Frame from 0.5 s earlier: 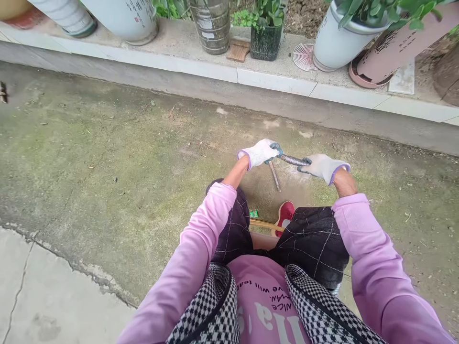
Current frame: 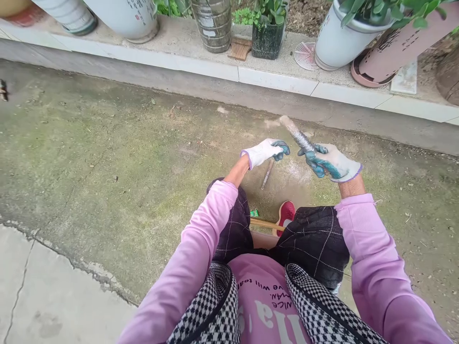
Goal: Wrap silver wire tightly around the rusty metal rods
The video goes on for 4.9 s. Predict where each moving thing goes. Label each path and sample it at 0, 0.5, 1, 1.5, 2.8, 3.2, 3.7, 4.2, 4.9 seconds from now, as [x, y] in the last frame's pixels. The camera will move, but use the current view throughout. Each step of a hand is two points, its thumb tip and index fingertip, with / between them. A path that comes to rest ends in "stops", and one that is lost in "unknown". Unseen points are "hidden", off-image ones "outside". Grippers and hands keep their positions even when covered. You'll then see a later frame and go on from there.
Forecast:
thick rod wrapped in silver wire: [301, 140] [291, 166] [302, 140] [289, 166] [297, 156] [290, 172] [299, 145] [297, 159] [298, 148]
left hand: [283, 152]/[287, 153] [277, 157]/[279, 159] [283, 159]/[290, 159] [278, 159]/[281, 159] [281, 155]/[282, 154] [278, 164]/[280, 165] [286, 150]/[287, 150] [280, 156]/[282, 156] [283, 156]/[287, 155]
right hand: [297, 159]/[299, 157] [294, 176]/[302, 176] [294, 154]/[305, 155] [295, 183]/[298, 177] [301, 174]/[298, 168] [300, 183]/[303, 179] [300, 159]/[305, 158] [299, 177]/[300, 170] [302, 162]/[306, 161]

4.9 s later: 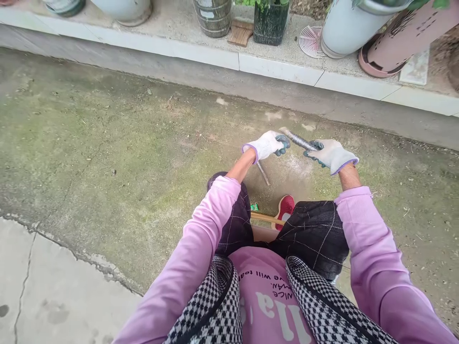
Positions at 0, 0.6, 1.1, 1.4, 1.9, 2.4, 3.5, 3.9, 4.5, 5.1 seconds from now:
thick rod wrapped in silver wire: [300, 141] [293, 159] [300, 144] [311, 125] [289, 166] [301, 141] [299, 147] [304, 134] [293, 160] [302, 135]
thin rusty rod with wire: [263, 173] [259, 174] [257, 175] [257, 175] [258, 173] [254, 173] [253, 170] [257, 169] [267, 163] [266, 169]
left hand: [285, 149]/[289, 148] [281, 155]/[284, 154] [282, 155]/[296, 145] [290, 153]/[294, 144] [280, 155]/[283, 154] [282, 153]/[289, 152] [280, 153]/[289, 153] [281, 148]/[288, 151] [279, 154]/[282, 157] [279, 153]/[289, 153]
right hand: [304, 155]/[308, 154] [300, 177]/[302, 170] [304, 158]/[310, 156] [302, 146]/[309, 140] [296, 179]/[304, 173] [304, 156]/[308, 155] [304, 160]/[307, 159] [300, 154]/[304, 148] [300, 172]/[305, 170] [296, 151]/[307, 149]

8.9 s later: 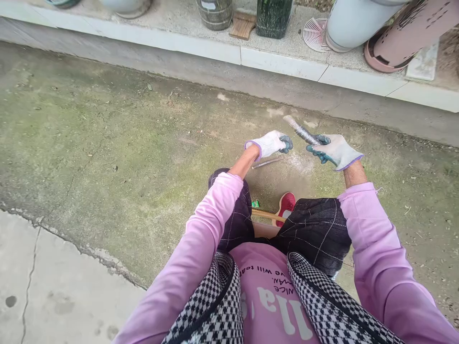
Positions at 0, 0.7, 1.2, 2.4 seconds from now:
thick rod wrapped in silver wire: hidden [296, 159] [300, 151] hidden
left hand: [282, 151]/[294, 151] [280, 152]/[283, 154] stops

